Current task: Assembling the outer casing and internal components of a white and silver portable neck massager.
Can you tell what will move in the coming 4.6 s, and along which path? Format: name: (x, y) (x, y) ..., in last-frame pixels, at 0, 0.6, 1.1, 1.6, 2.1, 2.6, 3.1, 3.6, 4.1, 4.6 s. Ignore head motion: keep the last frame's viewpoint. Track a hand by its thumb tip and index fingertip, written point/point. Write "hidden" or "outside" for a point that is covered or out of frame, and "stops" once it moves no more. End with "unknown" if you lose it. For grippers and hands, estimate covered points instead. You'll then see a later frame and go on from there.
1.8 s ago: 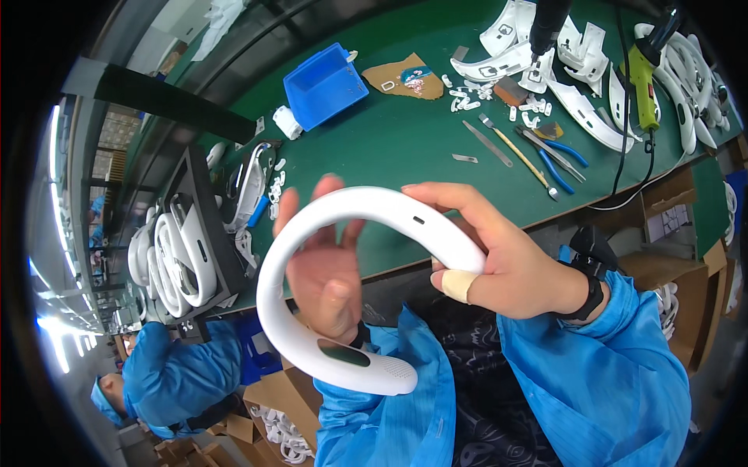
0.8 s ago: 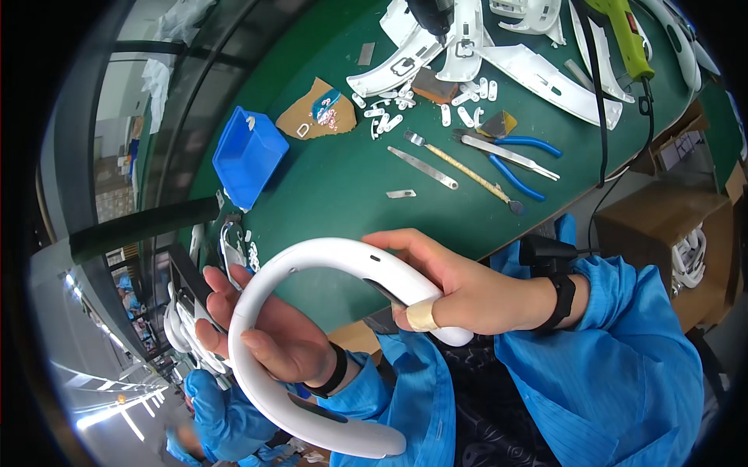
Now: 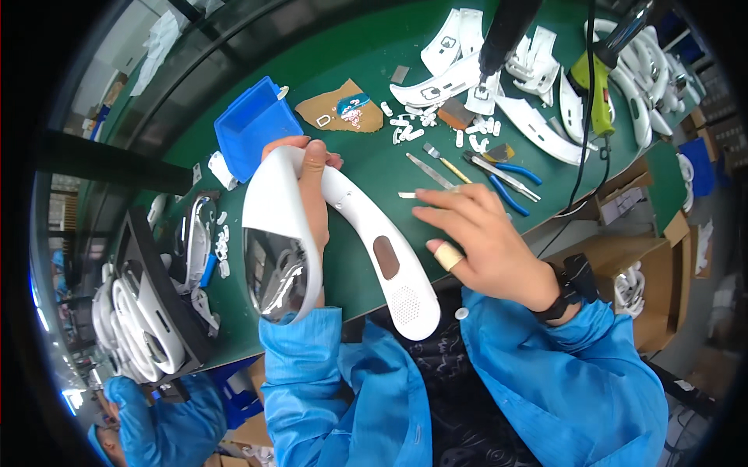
white U-shaped neck massager: (327, 184) (359, 212) (363, 214) (366, 223) (365, 220) (365, 220) (364, 223) (362, 221) (360, 228) (368, 227)
left hand: (315, 141)/(306, 140) (362, 152)/(354, 147) (249, 124)/(261, 114) (291, 119)/(280, 108) (299, 117)/(292, 114) (298, 118)/(291, 109) (290, 108)/(283, 109) (271, 105)/(275, 107) (268, 108)/(264, 111) (374, 186)/(361, 182)
right hand: (437, 245)/(425, 213) (409, 301)/(379, 271) (415, 296)/(395, 269) (449, 314)/(422, 288) (450, 313)/(421, 285) (448, 313)/(419, 285) (444, 311)/(417, 283) (441, 305)/(408, 280) (443, 301)/(406, 281) (427, 313)/(403, 278)

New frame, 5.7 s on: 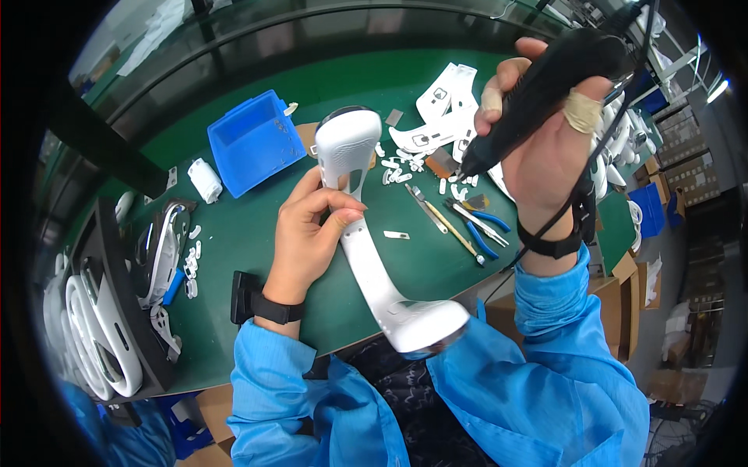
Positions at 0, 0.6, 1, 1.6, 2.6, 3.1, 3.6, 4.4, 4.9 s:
black electric screwdriver: (543, 93) (483, 114) (475, 151) (456, 161) (457, 151) (468, 168) (455, 118) (486, 179) (458, 188)
left hand: (358, 213)/(358, 208) (375, 229)/(362, 216) (381, 234)/(367, 216) (377, 231)/(364, 218) (371, 221)/(366, 210) (376, 227)/(365, 215) (351, 218)/(347, 212) (353, 210)/(347, 207) (356, 212)/(348, 206)
right hand: (608, 87)/(512, 38) (645, 150)/(371, 45) (620, 217)/(393, 53) (638, 236)/(361, 53) (633, 236)/(366, 56) (631, 265)/(388, 51) (489, 150)/(409, 77) (552, 227)/(418, 146) (537, 240)/(395, 155)

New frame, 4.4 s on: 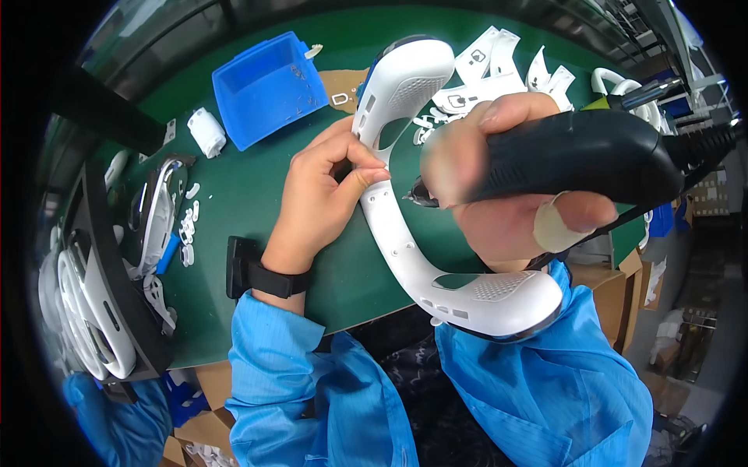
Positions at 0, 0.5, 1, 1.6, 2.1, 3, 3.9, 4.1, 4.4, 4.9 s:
white U-shaped neck massager: (386, 222) (387, 223) (389, 229) (387, 232) (384, 231) (391, 239) (384, 230) (383, 233) stops
black electric screwdriver: (561, 160) (520, 162) (516, 248) (474, 269) (461, 273) (577, 191) (535, 240) (499, 258) (479, 270) (415, 312)
left hand: (380, 171)/(373, 167) (384, 174)/(375, 166) (393, 183)/(384, 173) (396, 183)/(390, 171) (397, 184)/(394, 170) (411, 216)/(401, 196) (374, 182)/(398, 169) (372, 180)/(396, 168) (376, 183)/(398, 173) (379, 178)/(399, 167)
right hand: (626, 230)/(493, 105) (612, 243)/(460, 111) (594, 342)/(497, 217) (565, 362)/(474, 248) (556, 364)/(462, 247) (681, 314)/(550, 82) (629, 309)/(502, 180) (593, 328)/(470, 219) (570, 335)/(454, 235) (519, 392)/(433, 278)

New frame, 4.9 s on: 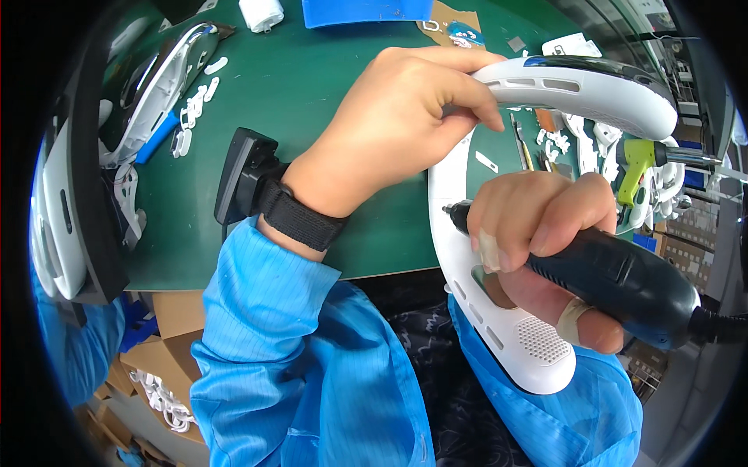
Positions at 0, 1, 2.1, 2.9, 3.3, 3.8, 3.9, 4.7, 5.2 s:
white U-shaped neck massager: (448, 181) (447, 175) (524, 324) (538, 221) (416, 98) (397, 93) (401, 93) (400, 97) (487, 138)
black electric screwdriver: (590, 271) (643, 134) hidden hidden hidden hidden hidden hidden hidden
left hand: (465, 115)/(494, 113) (497, 122)/(478, 82) (561, 312)/(595, 298) (511, 356)/(555, 251) unknown
right hand: (613, 376)/(559, 239) (656, 146)/(650, 123) (611, 427)/(611, 324) (650, 312)/(618, 236) (548, 193)/(502, 166) (528, 174)/(490, 159) (528, 177)/(488, 160) (529, 178)/(494, 193) (527, 184)/(489, 184)

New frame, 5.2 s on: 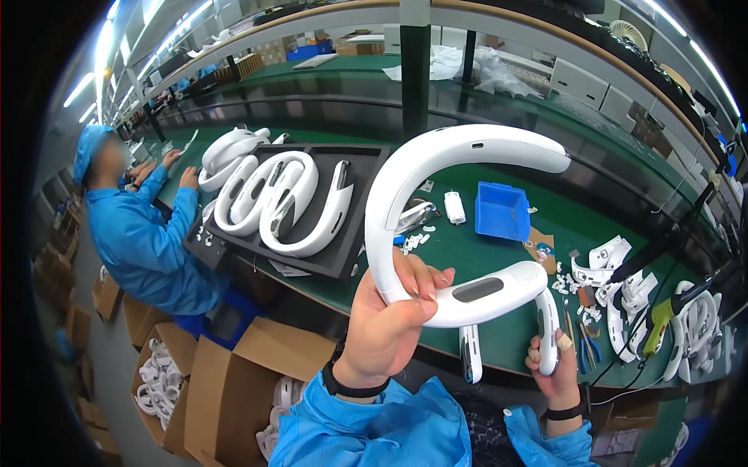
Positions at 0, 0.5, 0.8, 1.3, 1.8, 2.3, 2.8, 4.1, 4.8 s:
white U-shaped neck massager: (545, 304) (523, 292) (611, 365) outside outside outside hidden hidden hidden
white U-shaped neck massager: (379, 224) (395, 214) (468, 188) (597, 243) (656, 309) (601, 376) (656, 353) (520, 306) (510, 313)
left hand: (433, 309)/(406, 286) (428, 311)/(411, 288) (428, 298)/(422, 276) (478, 285)/(482, 274) (480, 286)/(478, 284) (506, 294)/(497, 286) (496, 332)/(499, 319) (531, 343)/(526, 311) (508, 336)/(515, 312)
right hand: (563, 329)/(543, 332) (579, 361)/(566, 337) (633, 431)/(632, 394) outside outside outside outside (532, 339)/(526, 317) (517, 372)/(533, 316)

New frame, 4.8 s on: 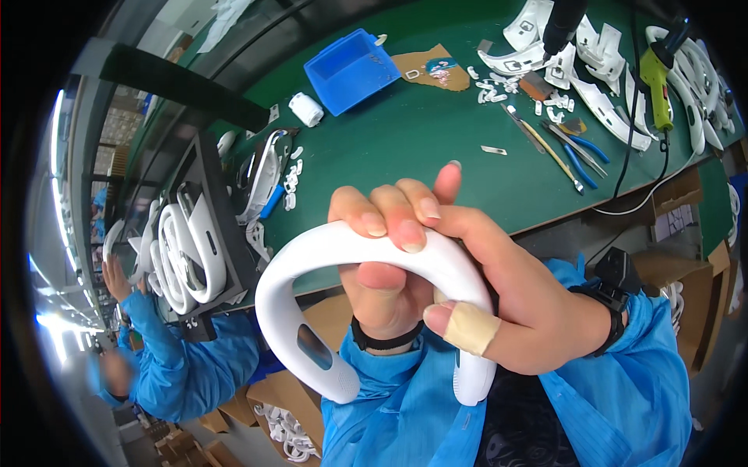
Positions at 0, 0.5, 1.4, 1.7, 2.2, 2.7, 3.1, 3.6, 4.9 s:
white U-shaped neck massager: (356, 243) (339, 275) (357, 266) (358, 271) (366, 282) (369, 234) (354, 264) (386, 314) (447, 231)
left hand: (356, 299)/(365, 233) (356, 345)/(363, 275) (354, 359)/(355, 215) (366, 362)/(351, 184) (396, 376)/(345, 246) (375, 308)/(360, 195) (316, 339)/(322, 260) (436, 360)/(394, 305) (385, 276)/(474, 295)
right hand: (436, 318)/(410, 213) (442, 350)/(425, 241) (442, 347)/(439, 236) (441, 342)/(444, 243) (440, 330)/(441, 241) (457, 287)/(411, 212) (452, 260)/(417, 233) (460, 318)/(456, 268) (448, 175)/(434, 145)

